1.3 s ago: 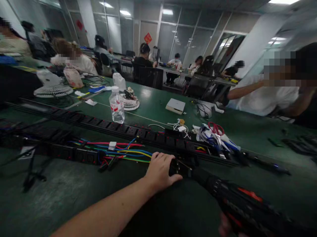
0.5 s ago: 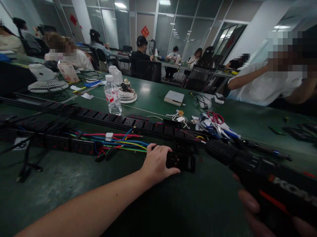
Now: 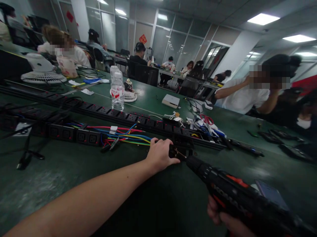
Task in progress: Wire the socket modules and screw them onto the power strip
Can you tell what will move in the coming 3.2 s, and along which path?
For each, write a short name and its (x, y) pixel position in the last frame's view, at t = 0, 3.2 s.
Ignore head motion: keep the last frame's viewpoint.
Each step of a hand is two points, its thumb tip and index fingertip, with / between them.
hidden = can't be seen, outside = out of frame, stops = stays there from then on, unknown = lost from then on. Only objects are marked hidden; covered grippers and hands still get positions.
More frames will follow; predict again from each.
black and orange cordless drill: (235, 196) (259, 189)
right hand: (214, 204)/(209, 204) (256, 189)/(226, 172)

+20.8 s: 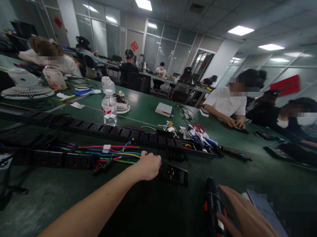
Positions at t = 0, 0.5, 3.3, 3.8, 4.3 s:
black and orange cordless drill: (214, 209) (214, 209) (218, 219) hidden hidden
left hand: (160, 163)/(158, 167) (164, 165)/(160, 167) (171, 177)/(170, 162) stops
right hand: (212, 205)/(212, 182) (173, 180)/(175, 166) (208, 236)/(197, 227) unknown

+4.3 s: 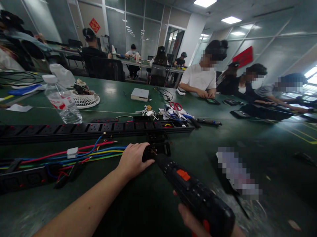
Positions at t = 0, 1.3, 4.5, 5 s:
black and orange cordless drill: hidden (180, 185) hidden (204, 184)
black end socket module with wires: (154, 151) (154, 153) (156, 160) (148, 174)
left hand: (152, 159)/(150, 146) (152, 160)/(150, 146) (155, 168)/(146, 157) (147, 178)/(148, 168)

